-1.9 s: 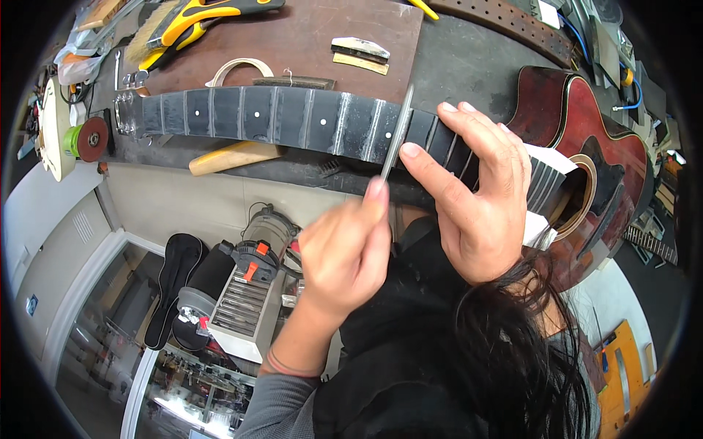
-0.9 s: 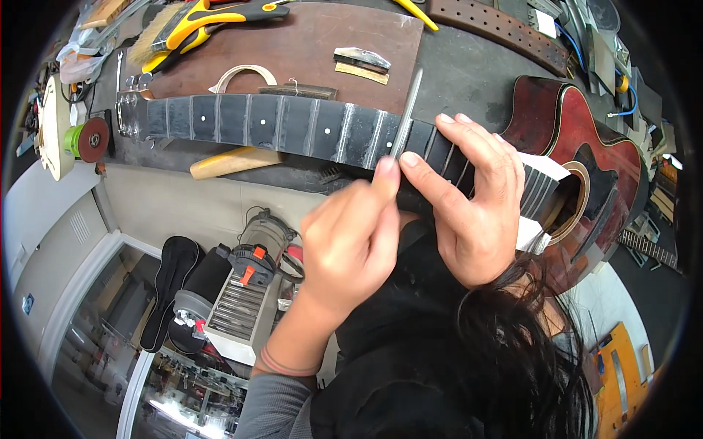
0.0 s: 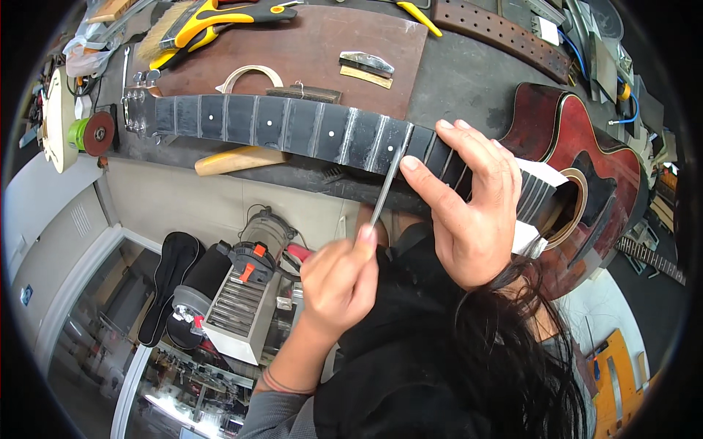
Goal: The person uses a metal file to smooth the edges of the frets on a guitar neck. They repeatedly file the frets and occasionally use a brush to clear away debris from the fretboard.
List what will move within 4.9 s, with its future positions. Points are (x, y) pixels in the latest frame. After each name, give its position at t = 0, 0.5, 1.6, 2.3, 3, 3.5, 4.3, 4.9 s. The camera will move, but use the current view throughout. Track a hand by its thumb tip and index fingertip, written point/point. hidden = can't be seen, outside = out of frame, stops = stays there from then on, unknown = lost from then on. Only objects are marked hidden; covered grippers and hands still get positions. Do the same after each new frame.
thin metal file with yellow-black handle: (386, 189) (393, 165) (393, 169) (382, 194) (372, 216) (384, 187) (368, 211) (391, 177)
left hand: (365, 235)/(374, 221) (373, 221)/(381, 195) (370, 229)/(379, 206) (366, 238)/(373, 219) (356, 251)/(360, 245) (373, 225)/(377, 211) (358, 249)/(359, 239) (372, 230)/(378, 212)
right hand: (442, 196)/(410, 165) (440, 194)/(417, 168) (445, 185)/(413, 160) (446, 183)/(414, 159) (444, 180)/(417, 159) (444, 180)/(415, 159) (448, 183)/(416, 161) (450, 184)/(417, 162)

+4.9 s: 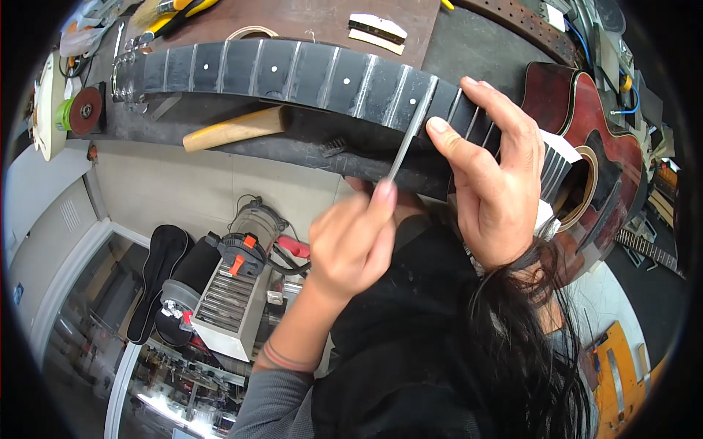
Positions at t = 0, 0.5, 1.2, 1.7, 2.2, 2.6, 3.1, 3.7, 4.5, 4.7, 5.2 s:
thin metal file with yellow-black handle: (404, 145) (412, 177) (411, 154) (413, 146) (411, 144) (422, 106) (414, 136) (431, 86) (420, 121) (424, 102) (415, 137)
left hand: (381, 206)/(392, 181) (405, 226)/(381, 207) (397, 211)/(392, 189) (388, 198)/(409, 170) (394, 203)/(409, 168) (402, 188)/(414, 160) (397, 194)/(414, 156) (407, 171)/(421, 137) (397, 187)/(413, 153) (403, 179)/(417, 149) (390, 200)/(407, 167)
right hand: (468, 155)/(437, 126) (471, 173)/(443, 134) (460, 176)/(433, 131) (458, 175)/(435, 130) (456, 174)/(434, 125) (457, 172)/(434, 123) (467, 173)/(435, 119) (459, 168)/(436, 116) (459, 169)/(435, 123) (457, 169)/(434, 123) (468, 174)/(436, 125)

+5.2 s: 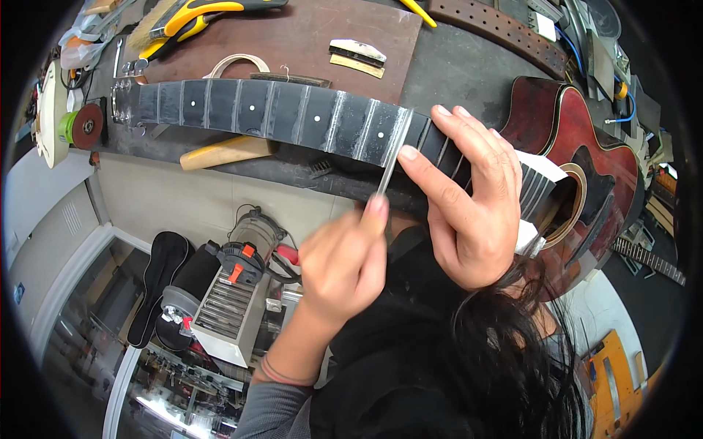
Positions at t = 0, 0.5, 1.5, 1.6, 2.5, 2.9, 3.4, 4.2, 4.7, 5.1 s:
thin metal file with yellow-black handle: (390, 165) (380, 196) (379, 195) (385, 182) (410, 123) (411, 123) (380, 206) (383, 193) (375, 225) (226, 205)
left hand: (368, 224)/(379, 196) (362, 235)/(373, 223) (364, 242)/(371, 220) (369, 229)/(377, 204) (383, 202)/(394, 171) (383, 204)/(395, 173) (361, 243)/(370, 237) (363, 233)/(372, 221) (363, 262)/(362, 257) (264, 238)/(250, 208)
right hand: (444, 198)/(407, 155) (450, 203)/(411, 160) (453, 205)/(408, 161) (453, 204)/(408, 160) (451, 200)/(408, 161) (452, 201)/(409, 158) (452, 206)/(408, 165) (447, 208)/(405, 168) (445, 205)/(405, 173) (439, 204)/(401, 176)

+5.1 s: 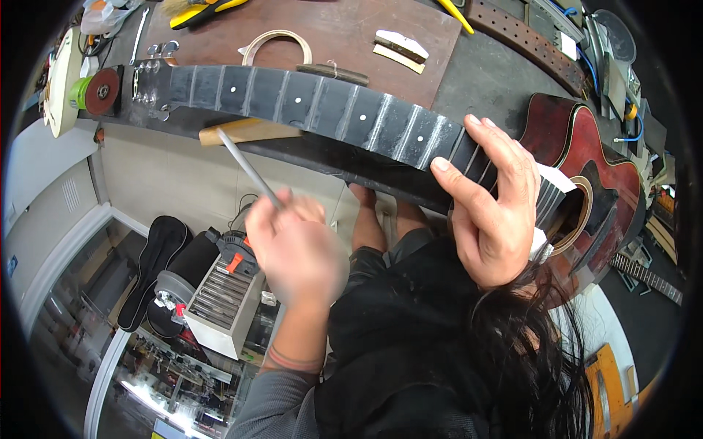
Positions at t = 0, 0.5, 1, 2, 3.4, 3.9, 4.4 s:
thin metal file with yellow-black handle: (255, 177) (238, 106) (239, 150) (244, 328) (95, 159) (88, 155) (82, 173)
paintbrush with yellow-black handle: (181, 5) (181, 5) (181, 5) (181, 5) hidden hidden (380, 290)
red acoustic guitar: (544, 195) (545, 187) (554, 184) (549, 192) stops
left hand: (292, 215)/(279, 183) (275, 113)/(273, 105) (268, 148)/(268, 135) (260, 335)/(262, 327) (103, 185)/(110, 177) (98, 185)/(106, 175) (91, 201)/(99, 191)
right hand: (466, 199)/(440, 164) (485, 187)/(448, 146) (488, 168)/(455, 123) (379, 203)/(375, 189) (624, 316)/(656, 243) (554, 194)/(581, 177) (494, 179)/(502, 149)

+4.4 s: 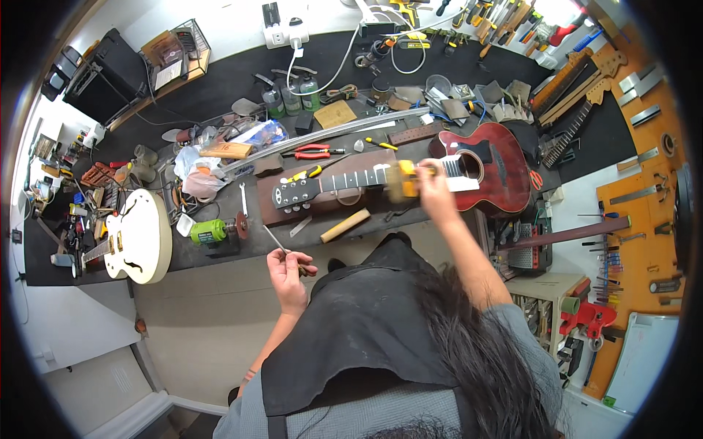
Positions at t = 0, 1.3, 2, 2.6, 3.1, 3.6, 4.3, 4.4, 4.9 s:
thin metal file with yellow-black handle: (277, 243) (273, 244) (255, 265) (286, 236) (326, 267) (335, 296) (339, 302) (351, 302) (371, 286)
paintbrush with yellow-black handle: (408, 178) (404, 170) (311, 157) (303, 154) (366, 228) (367, 275) (382, 267) (365, 265) (382, 262)
left hand: (286, 256)/(287, 254) (285, 254)/(286, 253) (270, 271)/(271, 270) (299, 248)/(301, 246) (337, 280)/(337, 277) (343, 310)/(348, 305) (345, 315)/(344, 309) (352, 313)/(350, 307) (378, 301)/(372, 297)
right hand: (415, 170)/(414, 167) (404, 167)/(407, 163) (336, 138)/(335, 137) (318, 155)/(324, 158) (390, 224)/(385, 218) (385, 257)/(381, 250) (397, 257)/(396, 250) (390, 258)/(389, 250) (403, 247)/(399, 240)

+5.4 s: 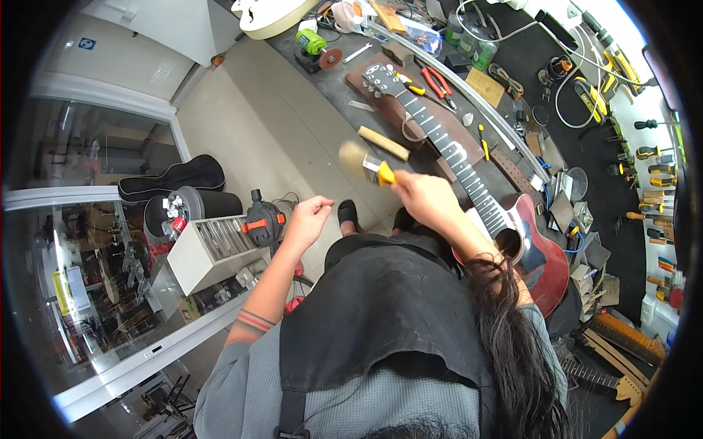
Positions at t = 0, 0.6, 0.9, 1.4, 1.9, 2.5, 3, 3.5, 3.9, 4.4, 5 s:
thin metal file with yellow-black handle: (337, 201) (335, 199) (335, 193) (340, 198) (339, 202) (346, 201) (351, 198) (351, 193) (353, 183) (347, 167) (350, 168)
paintbrush with yellow-black handle: (375, 168) (387, 179) (379, 200) (387, 198) (383, 211) (391, 197) (396, 193) (384, 195) (378, 193) (384, 194) (391, 181)
left hand: (328, 205)/(332, 202) (325, 212)/(324, 205) (325, 205)/(321, 202) (324, 212)/(323, 209) (328, 207)/(328, 206) (337, 207)/(339, 206) (343, 206)/(344, 204) (343, 196)/(340, 195) (341, 191)/(339, 190) (337, 182)/(336, 182) (334, 180)/(333, 180)
right hand: (394, 193)/(401, 191) (404, 194)/(410, 194) (399, 215)/(406, 214) (402, 213)/(406, 214) (401, 219)/(401, 229) (408, 206)/(407, 221) (413, 199)/(411, 217) (405, 210)/(414, 213) (399, 214)/(409, 215) (402, 212)/(411, 213) (407, 200)/(418, 204)

